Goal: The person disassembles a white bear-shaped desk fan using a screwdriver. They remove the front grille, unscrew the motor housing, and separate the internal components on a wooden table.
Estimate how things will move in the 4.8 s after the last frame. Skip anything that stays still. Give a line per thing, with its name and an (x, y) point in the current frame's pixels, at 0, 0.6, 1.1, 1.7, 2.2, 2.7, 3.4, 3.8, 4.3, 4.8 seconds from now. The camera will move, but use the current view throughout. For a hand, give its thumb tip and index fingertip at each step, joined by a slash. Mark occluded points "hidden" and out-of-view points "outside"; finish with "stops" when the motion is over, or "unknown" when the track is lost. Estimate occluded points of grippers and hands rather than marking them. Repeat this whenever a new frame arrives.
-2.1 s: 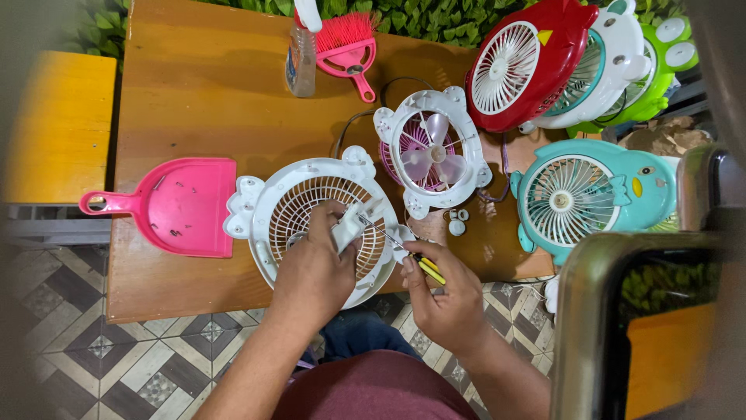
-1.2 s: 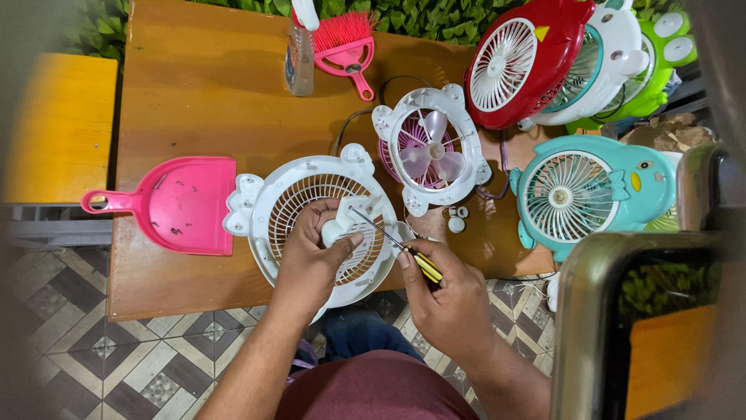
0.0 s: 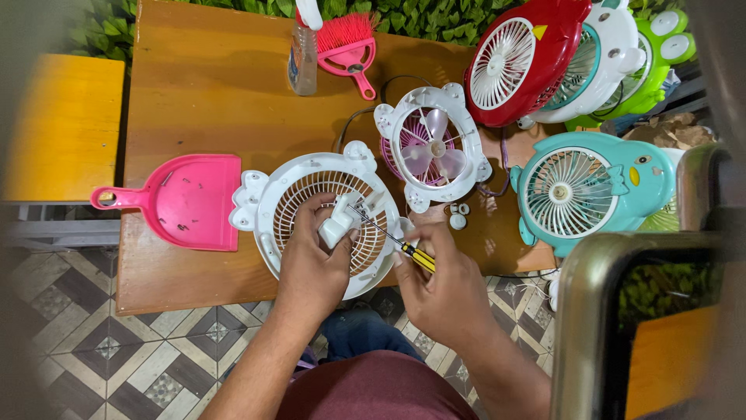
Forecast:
yellow and black screwdriver: (403, 246) (401, 243) (389, 237) (383, 239) (384, 245) (385, 249) (329, 232) (296, 222) (269, 191) (308, 195)
white slotted motor cover: (345, 219) (334, 221) (317, 219) (308, 216) (318, 222) (308, 219) (251, 209) (215, 204) (161, 205) (141, 187)
left hand: (354, 232)/(332, 197) (342, 234)/(323, 198) (324, 233)/(306, 193) (316, 231)/(298, 188) (319, 243)/(315, 196) (316, 238)/(302, 191) (262, 223)/(241, 186) (230, 217)/(214, 179) (201, 209)/(196, 178) (160, 191)/(132, 164)
right hand: (399, 252)/(410, 238) (393, 247)/(398, 238) (388, 236)/(385, 235) (379, 246)/(382, 243) (386, 246)/(375, 248) (369, 244)/(371, 245) (312, 230)/(310, 228) (288, 231)/(295, 225) (270, 198)/(274, 192) (317, 208)/(307, 206)

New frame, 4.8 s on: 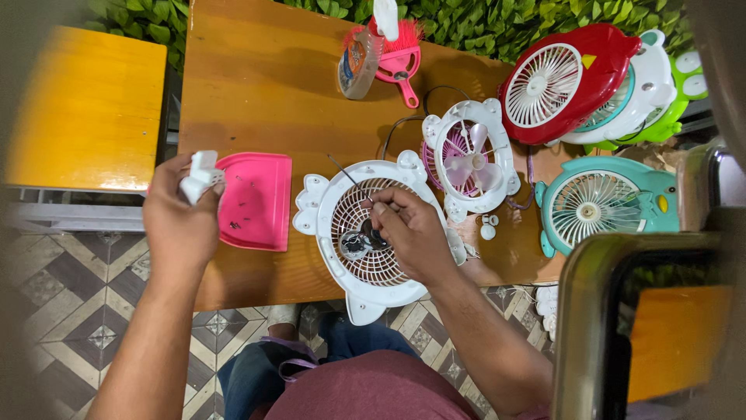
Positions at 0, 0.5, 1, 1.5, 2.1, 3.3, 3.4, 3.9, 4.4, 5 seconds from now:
yellow and black screwdriver: (368, 196) (386, 213) (385, 236) (427, 203) (437, 232) (447, 244) (448, 246) (444, 240) (348, 203) (294, 192)
white slotted motor cover: (203, 178) (301, 216) (341, 203) (373, 205) (334, 193) (348, 199) (349, 201) (354, 203) (286, 190) (253, 185)
left hand: (221, 184)/(195, 154) (293, 195)/(276, 168) (333, 186)/(307, 161) (346, 229)/(360, 208) (379, 217)/(386, 214) (388, 217)/(394, 216) (387, 220)/(392, 221) (371, 226)/(377, 213) (279, 206)/(287, 179) (232, 207)/(233, 172)
right hand: (377, 209)/(366, 206) (384, 226)/(373, 230) (373, 236)/(371, 242) (420, 211)/(408, 202) (431, 235)/(423, 232) (443, 247)/(433, 240) (441, 249)/(432, 240) (435, 238)/(437, 231) (349, 205)/(353, 202) (301, 195)/(303, 191)

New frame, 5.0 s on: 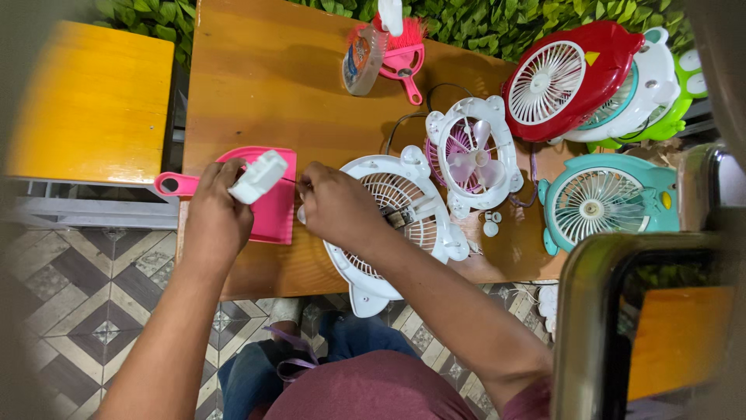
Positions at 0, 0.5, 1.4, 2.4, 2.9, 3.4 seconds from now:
yellow and black screwdriver: (301, 184) hidden hidden hidden (421, 201) (505, 246)
white slotted motor cover: (259, 177) (275, 193) (254, 191) (253, 201) (267, 187) (287, 134)
left hand: (237, 198)/(240, 164) (239, 195)/(239, 163) (225, 187)/(237, 179) (251, 205)/(246, 184) (261, 187)/(261, 169) (281, 138)/(272, 131)
right hand: (307, 188)/(309, 184) (311, 203)/(313, 191) (265, 188)/(285, 205) (305, 191)/(304, 184) (417, 200)/(414, 195) (501, 243)/(501, 240)

